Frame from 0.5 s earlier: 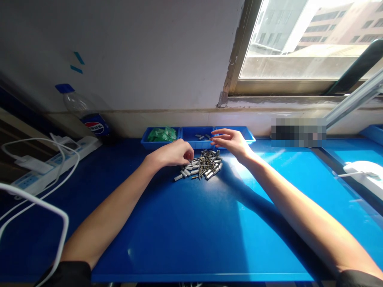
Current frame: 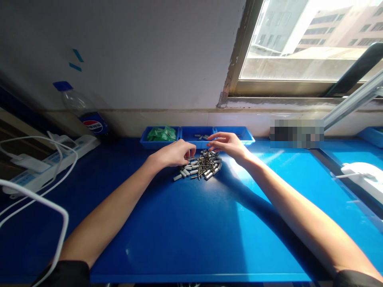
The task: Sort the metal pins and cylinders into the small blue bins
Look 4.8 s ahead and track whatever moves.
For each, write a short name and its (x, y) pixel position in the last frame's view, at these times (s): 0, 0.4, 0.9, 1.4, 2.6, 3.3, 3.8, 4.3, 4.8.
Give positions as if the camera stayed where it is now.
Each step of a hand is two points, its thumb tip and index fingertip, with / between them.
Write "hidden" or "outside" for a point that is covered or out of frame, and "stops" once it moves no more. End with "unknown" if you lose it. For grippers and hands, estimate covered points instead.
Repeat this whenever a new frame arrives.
silver metal cylinder: (190, 159) (195, 148) (202, 146) hidden hidden hidden hidden hidden hidden
silver metal cylinder: (177, 178) (177, 178) (177, 178) (177, 178) (203, 149) hidden hidden hidden hidden
silver metal cylinder: hidden hidden hidden hidden hidden hidden (187, 161) (201, 145) (205, 146)
left hand: (187, 162)/(192, 159) (195, 151)/(198, 148) (204, 148)/(198, 145) (195, 166)/(195, 153) (202, 151)/(203, 140) (184, 163)/(188, 159) (182, 159)/(188, 154) (203, 147)/(201, 142) (198, 151)/(199, 146)
right hand: (209, 143)/(208, 140) (208, 146)/(207, 144) (206, 150)/(204, 144) (209, 139)/(210, 136) (202, 152)/(207, 150) (210, 139)/(211, 132) (208, 141)/(209, 137) (205, 148)/(205, 142) (204, 145)/(207, 144)

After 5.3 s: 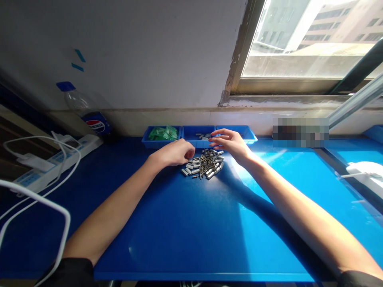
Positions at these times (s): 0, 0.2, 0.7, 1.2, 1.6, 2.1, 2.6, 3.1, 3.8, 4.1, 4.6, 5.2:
silver metal cylinder: hidden (190, 158) (203, 140) (205, 144) hidden hidden hidden hidden hidden hidden hidden hidden
silver metal cylinder: hidden hidden hidden hidden hidden (188, 159) (201, 144) (206, 141) hidden hidden hidden hidden
left hand: (187, 161)/(191, 161) (189, 158)/(191, 158) (205, 143)/(201, 139) (207, 145)/(203, 144) (192, 167)/(191, 161) (187, 159)/(189, 158) (202, 147)/(203, 136) (199, 148)/(200, 144) (187, 163)/(186, 165) (196, 152)/(196, 152) (203, 148)/(200, 145) (191, 157)/(196, 159)
right hand: (211, 138)/(211, 135) (210, 140)/(210, 137) (207, 146)/(205, 140) (207, 144)/(205, 141) (212, 138)/(210, 132) (210, 141)/(209, 137) (204, 147)/(202, 142) (207, 143)/(206, 139) (211, 139)/(209, 135) (208, 148)/(206, 144) (208, 145)/(206, 144) (220, 132)/(220, 128)

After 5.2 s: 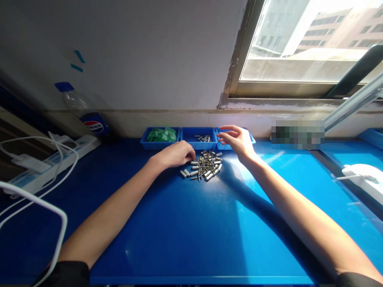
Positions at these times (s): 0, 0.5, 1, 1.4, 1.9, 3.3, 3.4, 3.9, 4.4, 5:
thin metal pin: hidden (194, 154) (202, 145) (210, 141) hidden hidden hidden hidden hidden hidden
thin metal pin: hidden hidden hidden hidden hidden hidden (203, 158) (204, 145) (206, 144) hidden
left hand: (190, 159)/(195, 161) (191, 154)/(195, 154) (198, 145)/(200, 141) (197, 152)/(199, 148) (187, 161)/(190, 164) (202, 158)/(204, 157) (203, 159)/(205, 158) (205, 146)/(201, 144) (207, 148)/(202, 145) (204, 158)/(206, 158)
right hand: (219, 134)/(218, 130) (215, 138)/(213, 136) (208, 148)/(205, 143) (213, 140)/(211, 137) (223, 136)/(221, 130) (228, 128)/(224, 125) (225, 129)/(222, 127) (209, 139)/(209, 141) (210, 140)/(208, 140) (227, 129)/(225, 130)

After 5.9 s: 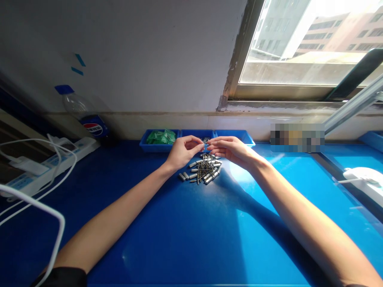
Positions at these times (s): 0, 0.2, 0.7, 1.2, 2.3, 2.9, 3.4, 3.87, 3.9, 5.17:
thin metal pin: (206, 146) (217, 143) hidden hidden hidden hidden hidden hidden hidden hidden
thin metal pin: hidden hidden hidden (202, 161) (215, 143) hidden hidden hidden hidden hidden
silver metal cylinder: hidden hidden hidden hidden hidden (198, 161) (203, 150) hidden hidden hidden
silver metal cylinder: (182, 177) (182, 177) (182, 177) (182, 177) (182, 177) (182, 177) (182, 177) hidden hidden (203, 149)
left hand: (206, 146)/(204, 145) (204, 152)/(204, 152) (201, 164)/(204, 161) (200, 163)/(206, 158) (203, 153)/(205, 149) (194, 162)/(197, 158) (205, 153)/(206, 143) (191, 180)/(190, 169) (189, 182)/(189, 170) (202, 153)/(203, 148)
right hand: (211, 141)/(209, 143) (218, 136)/(216, 139) (223, 132)/(221, 133) (217, 137)/(216, 139) (214, 143)/(217, 144) (218, 140)/(218, 139) (206, 150)/(203, 148) (210, 141)/(210, 135) (210, 141)/(210, 135) (207, 150)/(206, 148)

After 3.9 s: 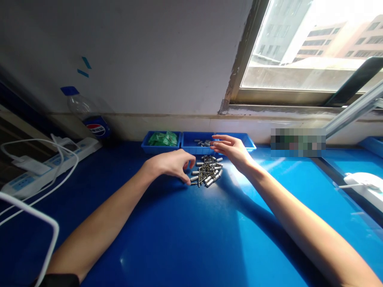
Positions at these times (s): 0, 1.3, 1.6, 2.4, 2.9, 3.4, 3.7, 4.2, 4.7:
silver metal cylinder: hidden hidden hidden (192, 165) (202, 149) (210, 147) hidden hidden hidden
silver metal cylinder: hidden hidden hidden (195, 175) (195, 175) (195, 175) (196, 175) (191, 173) (197, 160)
left hand: (191, 185)/(190, 172) (204, 156)/(204, 151) (208, 157)/(202, 151) (190, 166)/(194, 165) (198, 154)/(202, 149) (198, 163)/(200, 162) (194, 176)/(197, 175) (188, 173)/(189, 174) (195, 161)/(196, 160)
right hand: (212, 144)/(211, 139) (209, 154)/(208, 151) (208, 154)/(208, 152) (214, 144)/(212, 143) (207, 153)/(204, 148) (210, 149)/(208, 145) (211, 147)/(208, 140) (210, 148)/(208, 145) (206, 153)/(204, 150)

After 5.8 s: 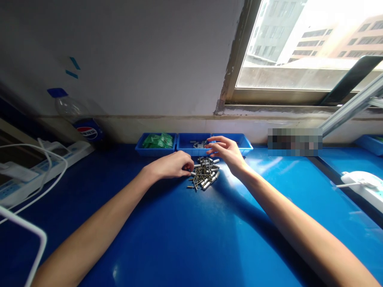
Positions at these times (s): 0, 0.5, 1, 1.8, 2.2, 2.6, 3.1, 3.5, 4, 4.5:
silver metal cylinder: (193, 173) (196, 151) (199, 150) hidden hidden hidden hidden hidden hidden hidden
silver metal cylinder: hidden (196, 166) (196, 166) (195, 163) (200, 152) (201, 150) hidden hidden hidden hidden
thin metal pin: hidden hidden hidden hidden hidden hidden hidden (196, 163) (199, 157) (213, 145)
left hand: (192, 174)/(192, 175) (194, 154)/(195, 152) (196, 156)/(196, 151) (193, 164)/(201, 159) (199, 155)/(200, 146) (199, 154)/(200, 147) (196, 165)/(204, 168) (191, 166)/(196, 167) (194, 157)/(196, 156) (190, 168)/(192, 165)
right hand: (208, 145)/(207, 141) (203, 152)/(202, 148) (202, 152)/(202, 148) (210, 146)/(209, 142) (204, 153)/(201, 149) (205, 151)/(203, 148) (209, 146)/(206, 141) (208, 147)/(205, 144) (204, 158)/(201, 152) (213, 141)/(212, 143)

